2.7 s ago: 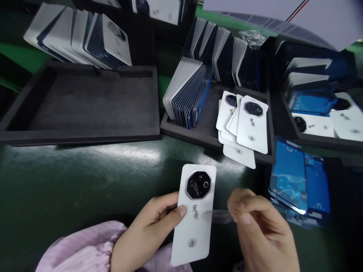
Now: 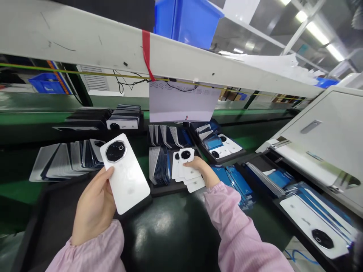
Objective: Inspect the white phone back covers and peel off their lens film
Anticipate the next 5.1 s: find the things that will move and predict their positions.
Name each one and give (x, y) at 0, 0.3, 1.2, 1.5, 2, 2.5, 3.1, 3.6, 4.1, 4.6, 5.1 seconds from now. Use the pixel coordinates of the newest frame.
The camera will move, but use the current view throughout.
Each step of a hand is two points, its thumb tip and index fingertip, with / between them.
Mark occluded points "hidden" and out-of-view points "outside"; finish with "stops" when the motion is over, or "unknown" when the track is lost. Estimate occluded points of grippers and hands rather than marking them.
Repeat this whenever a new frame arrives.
white phone back cover: (125, 174) (163, 182) (172, 205) hidden hidden hidden hidden hidden hidden hidden hidden
stack of white phone back covers: (197, 172) (198, 173) (200, 216) (186, 206) (186, 227) (184, 240) (186, 258) (184, 248) (189, 240) (185, 227) (204, 204)
left hand: (117, 167)/(123, 158) (160, 173)/(162, 170) (172, 203)/(172, 193) (189, 217)/(179, 205) (189, 221)/(172, 206) (184, 200)/(183, 200) (186, 205)/(188, 207) (179, 203)/(181, 205) (177, 211)/(174, 195) (195, 202)/(172, 189) (223, 202)/(196, 172)

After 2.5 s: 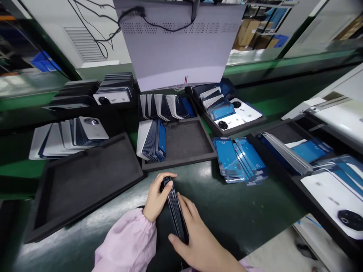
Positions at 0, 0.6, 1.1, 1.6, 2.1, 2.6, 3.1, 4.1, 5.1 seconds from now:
stack of white phone back covers: (175, 212) (175, 227) (173, 220) (178, 216) (179, 199) (199, 179) (186, 163) (167, 141) (169, 137)
left hand: (173, 177)/(174, 177) (174, 183)/(179, 184) (167, 180)/(171, 181) (157, 191)/(161, 172) (183, 181)/(164, 165) (216, 183)/(190, 148) (179, 181)/(183, 159) (170, 168)/(163, 154) (168, 167)/(165, 154)
right hand: (174, 244)/(175, 195) outside/(178, 202) (180, 235)/(175, 207) (192, 240)/(186, 207) (183, 215)/(187, 187) (183, 205)/(199, 159) (183, 159)/(181, 158) (157, 141)/(169, 125) (162, 137)/(167, 130)

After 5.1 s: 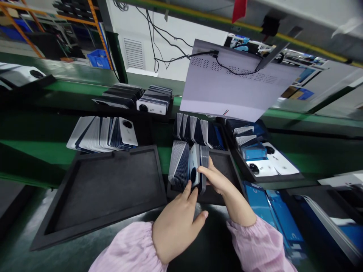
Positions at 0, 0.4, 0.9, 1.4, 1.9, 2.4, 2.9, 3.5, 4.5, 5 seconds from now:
stack of white phone back covers: (199, 166) (198, 166) (207, 165) (214, 171) (212, 184) (216, 190) (220, 188) (225, 177) (194, 165) (194, 166)
left hand: (206, 211)/(197, 187) (204, 207)/(194, 186) (201, 203)/(197, 188) (205, 200)/(195, 184) (210, 204)/(201, 176) (214, 217)/(200, 174) (186, 176)/(188, 179) (210, 203)/(204, 187) (201, 200)/(201, 191) (200, 211)/(197, 199)
right hand: (194, 164)/(197, 157) (192, 164)/(198, 154) (200, 160)/(202, 153) (213, 165)/(201, 163) (210, 186)/(200, 173) (216, 187)/(203, 173) (220, 190)/(205, 171) (214, 169)/(213, 166) (196, 162)/(198, 158) (186, 170)/(203, 154)

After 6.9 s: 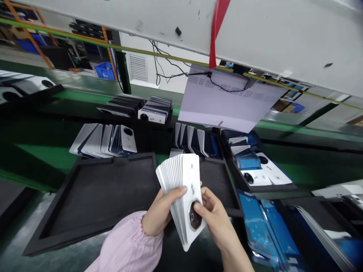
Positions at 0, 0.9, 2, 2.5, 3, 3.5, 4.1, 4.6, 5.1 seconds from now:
stack of white phone back covers: (183, 196) (203, 228) (209, 212) (210, 179) hidden hidden (194, 169) stops
left hand: (189, 185)/(196, 180) (211, 207)/(219, 226) (222, 218)/(201, 180) (210, 209)/(197, 183) (202, 206)/(185, 185) (203, 206)/(185, 186) (198, 210)/(189, 187) (191, 210)/(190, 185) (193, 207)/(191, 183)
right hand: (193, 202)/(197, 202) (211, 207)/(215, 197) (191, 228)/(198, 187) (199, 178)/(197, 177) unknown

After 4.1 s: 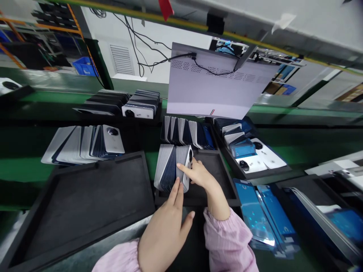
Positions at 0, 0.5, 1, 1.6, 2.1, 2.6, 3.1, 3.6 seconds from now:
thin stack of blue film sheets: hidden hidden hidden (215, 169) (199, 188) (207, 222) (216, 206) (167, 195)
left hand: (191, 208)/(182, 183) (184, 208)/(182, 181) (187, 205)/(184, 179) (189, 195)/(183, 174) (192, 206)/(202, 196) (194, 246)/(209, 241) (191, 217)/(205, 202) (196, 216)/(182, 174)

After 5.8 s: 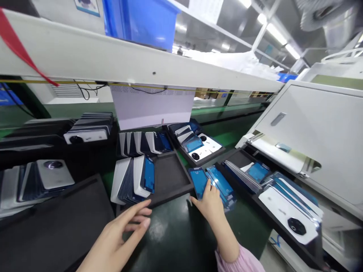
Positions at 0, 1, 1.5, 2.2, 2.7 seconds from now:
bunch of blue film sheets: (222, 186) (220, 185) (209, 204) (169, 271) outside
right hand: (194, 194)/(201, 184) (218, 189)/(221, 186) unknown

